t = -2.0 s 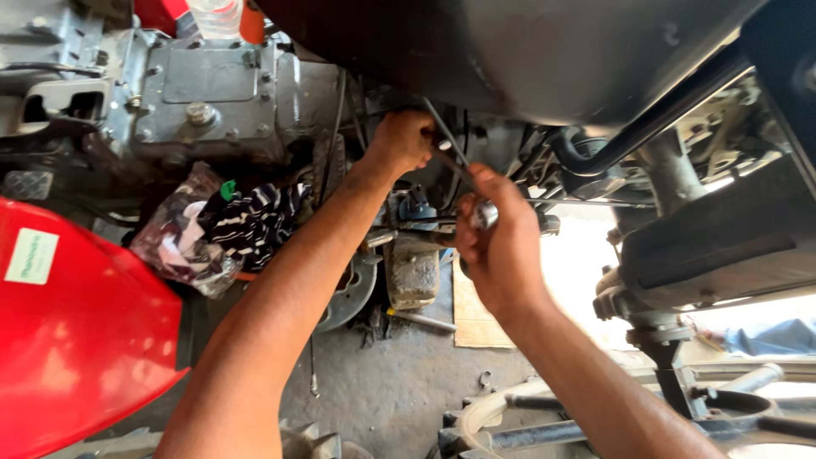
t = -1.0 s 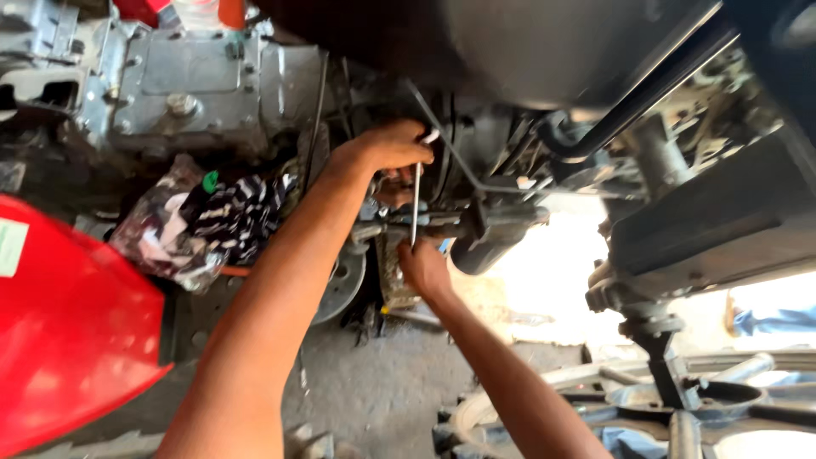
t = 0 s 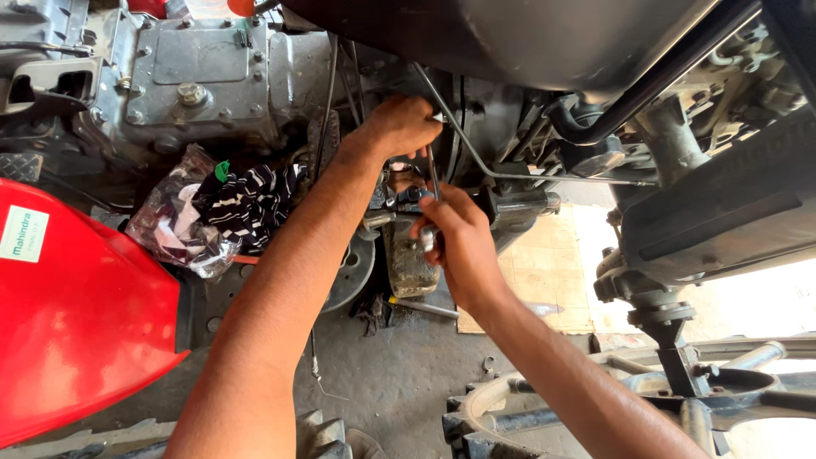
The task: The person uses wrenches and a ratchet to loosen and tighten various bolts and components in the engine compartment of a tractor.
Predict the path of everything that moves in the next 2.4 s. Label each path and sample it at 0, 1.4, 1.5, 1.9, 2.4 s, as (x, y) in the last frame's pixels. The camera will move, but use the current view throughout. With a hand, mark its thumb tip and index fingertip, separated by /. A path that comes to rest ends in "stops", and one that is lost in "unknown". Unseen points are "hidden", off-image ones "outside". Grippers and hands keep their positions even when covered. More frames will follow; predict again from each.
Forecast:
silver offset ring wrench: (433, 182) (440, 166) (452, 161) (418, 191) (442, 188)
right hand: (427, 197)/(419, 185) (448, 184)/(432, 180) (459, 183)/(442, 179) (409, 241)/(413, 242) (445, 216)/(438, 189)

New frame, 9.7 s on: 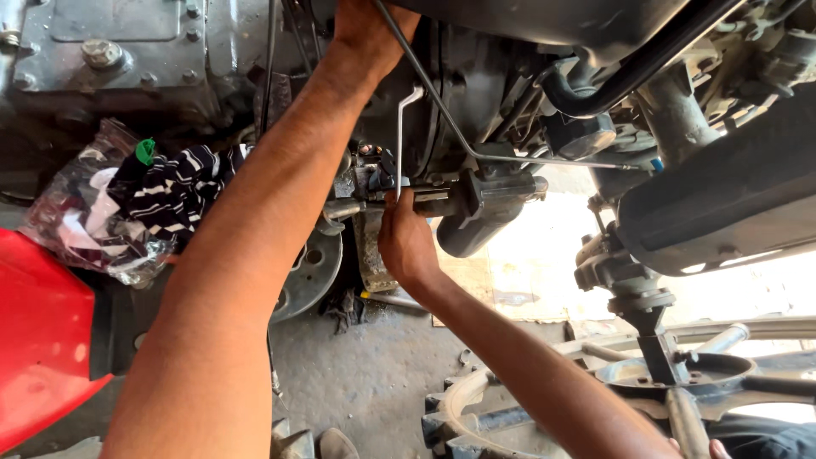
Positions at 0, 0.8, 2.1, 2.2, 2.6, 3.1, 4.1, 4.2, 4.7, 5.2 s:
silver offset ring wrench: (399, 168) (429, 160) (381, 175) (383, 174) (397, 151) (414, 79) (399, 161) (408, 142) (414, 105) (391, 139)
left hand: (412, 2)/(411, 8) (406, 8)/(405, 18) (403, 9)/(403, 13) (404, 5)/(402, 13) (404, 16)/(405, 21) (405, 8)/(410, 7) (407, 11)/(406, 11) (402, 14)/(400, 19) (402, 6)/(400, 6) (397, 20)/(393, 26)
right hand: (390, 207)/(395, 197) (428, 165)/(419, 176) (393, 181)/(373, 168) (394, 166)/(371, 163) (412, 137)/(401, 130) (433, 85)/(424, 67) (420, 150)/(404, 140) (430, 138)/(417, 120) (425, 90)/(422, 60) (409, 124)/(401, 111)

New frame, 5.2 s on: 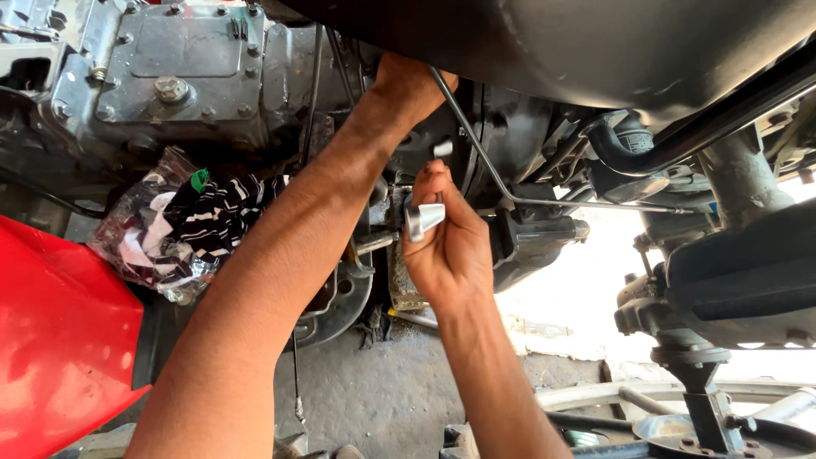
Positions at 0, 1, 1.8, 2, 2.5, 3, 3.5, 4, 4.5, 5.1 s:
silver offset ring wrench: (431, 189) (430, 176) (459, 131) (462, 139) (432, 211) (456, 205) (441, 209) (435, 202) (443, 198) (459, 171)
left hand: (447, 59)/(443, 64) (456, 104)/(446, 113) (454, 109)/(456, 90) (460, 113)/(456, 103) (451, 145)/(440, 157) (460, 131)/(460, 143) (453, 141)/(440, 158) (459, 144)/(453, 147) (454, 137)/(440, 154) (463, 135)/(454, 152)
right hand: (450, 175)/(443, 162) (443, 167)/(430, 153) (477, 125)/(470, 96) (480, 131)/(471, 112) (448, 237)/(424, 244) (480, 219)/(466, 216) (454, 233)/(440, 231) (443, 245)/(426, 254) (434, 223)/(423, 223) (464, 182)/(451, 166)

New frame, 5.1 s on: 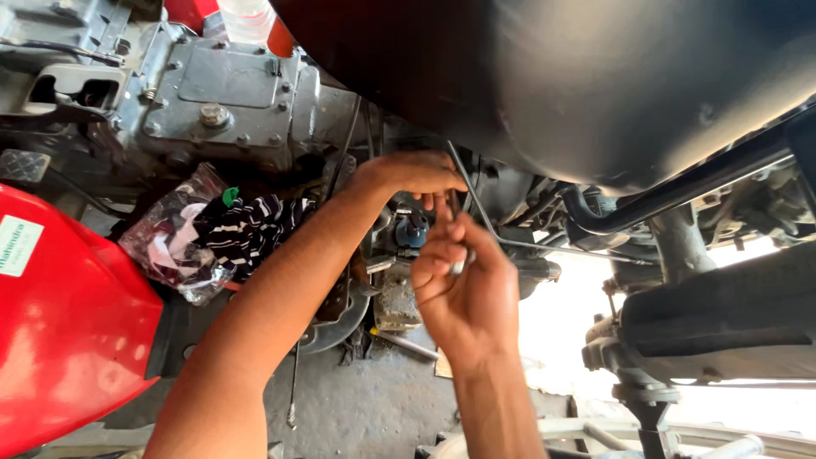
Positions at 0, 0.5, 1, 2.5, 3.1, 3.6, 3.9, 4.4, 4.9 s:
silver offset ring wrench: (456, 219) (434, 239) (440, 235) (462, 232) (438, 251) (455, 221) (449, 222) (443, 249) (442, 255)
left hand: (463, 187)/(453, 200) (449, 199)/(443, 199) (463, 187)/(447, 200) (466, 189)/(450, 200) (462, 194)/(444, 207) (468, 192)/(447, 205) (474, 182)/(457, 194) (467, 189)/(460, 193) (464, 179)/(463, 185)
right hand: (459, 233)/(450, 219) (414, 277)/(405, 280) (435, 248)/(420, 247) (457, 259)/(442, 262) (422, 295)/(410, 291) (457, 228)/(443, 219) (453, 219)/(446, 211) (428, 303)/(416, 295) (429, 298)/(417, 288)

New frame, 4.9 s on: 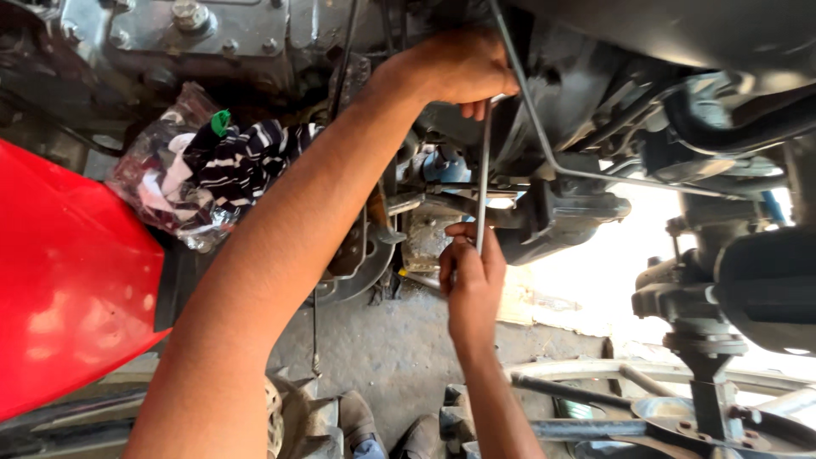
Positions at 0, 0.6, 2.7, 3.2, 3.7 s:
left hand: (514, 83)/(510, 93) (517, 84)/(506, 108) outside outside outside

